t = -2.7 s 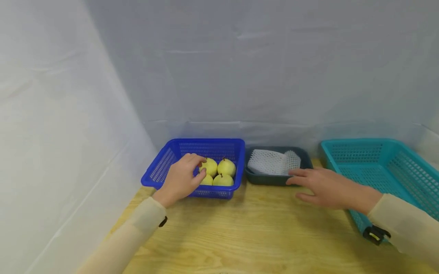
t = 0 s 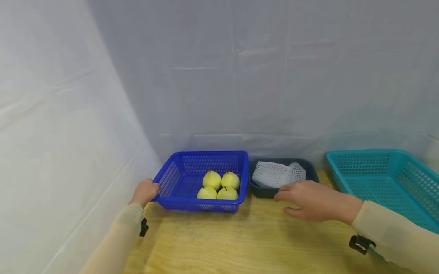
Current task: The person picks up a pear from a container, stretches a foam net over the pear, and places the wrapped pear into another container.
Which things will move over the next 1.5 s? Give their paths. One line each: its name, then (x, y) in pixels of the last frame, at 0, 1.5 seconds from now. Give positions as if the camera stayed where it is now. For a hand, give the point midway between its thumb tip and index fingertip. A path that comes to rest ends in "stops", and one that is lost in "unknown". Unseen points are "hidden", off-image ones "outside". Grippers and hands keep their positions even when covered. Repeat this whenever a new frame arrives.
right hand: (271, 204) (218, 174)

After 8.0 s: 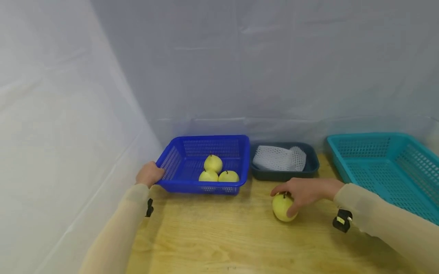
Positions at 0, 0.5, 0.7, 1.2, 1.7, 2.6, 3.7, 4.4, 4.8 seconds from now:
white foam net sleeve: (272, 157) (272, 157) (272, 157) (272, 157) (272, 157) (272, 158) (277, 149) (274, 170) (283, 193)
left hand: (157, 171) (166, 155) (184, 154) (228, 169) (244, 184) (245, 194) (249, 195) (261, 178) (273, 182)
right hand: (271, 202) (277, 201) (282, 199) (287, 185) (283, 162) (274, 150) (281, 142) (279, 161) (277, 172)

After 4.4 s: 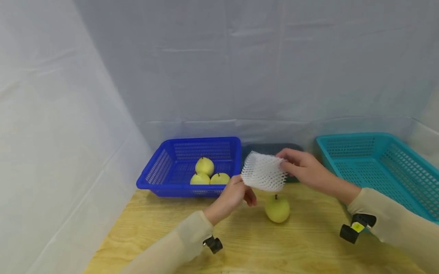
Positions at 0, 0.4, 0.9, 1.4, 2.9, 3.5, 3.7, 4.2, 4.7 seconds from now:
white foam net sleeve: (264, 171) (274, 194) (291, 199) (290, 201) (279, 191) (276, 196) (276, 197) (277, 199) (278, 206)
left hand: (252, 179) (264, 183) (272, 185) (268, 189) (260, 190) (259, 196) (256, 197) (256, 198) (257, 203)
right hand: (270, 162) (267, 173) (266, 177) (269, 176) (277, 186) (278, 191) (279, 191) (281, 194) (281, 200)

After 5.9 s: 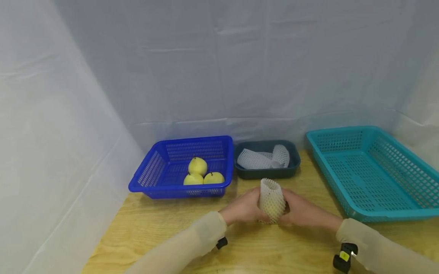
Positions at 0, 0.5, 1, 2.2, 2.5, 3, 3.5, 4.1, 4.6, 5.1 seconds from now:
yellow pear: (272, 204) (273, 204) (273, 197) (272, 192) stops
white foam net sleeve: (272, 201) (273, 201) (272, 193) (271, 189) (272, 188) (275, 188) (275, 186) (273, 188) stops
left hand: (262, 204) (261, 204) (261, 196) (262, 193) (262, 192) (264, 192) (267, 185) stops
right hand: (267, 203) (266, 200) (265, 192) (265, 189) (265, 182) (266, 184) (268, 182) stops

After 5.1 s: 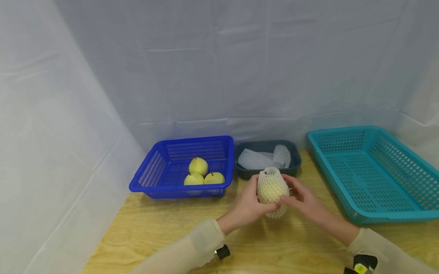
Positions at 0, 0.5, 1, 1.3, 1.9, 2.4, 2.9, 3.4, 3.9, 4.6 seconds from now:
yellow pear: (273, 191) (275, 193) (277, 191) (276, 192) (275, 195) (277, 194) (276, 194) (277, 196) (279, 198) (279, 200)
white foam net sleeve: (273, 192) (275, 193) (277, 192) (276, 191) (275, 195) (277, 194) (276, 194) (277, 197) (279, 198) (279, 200)
left hand: (266, 186) (264, 189) (268, 188) (270, 190) (266, 192) (266, 192) (270, 191) (270, 194) (273, 197) (274, 199)

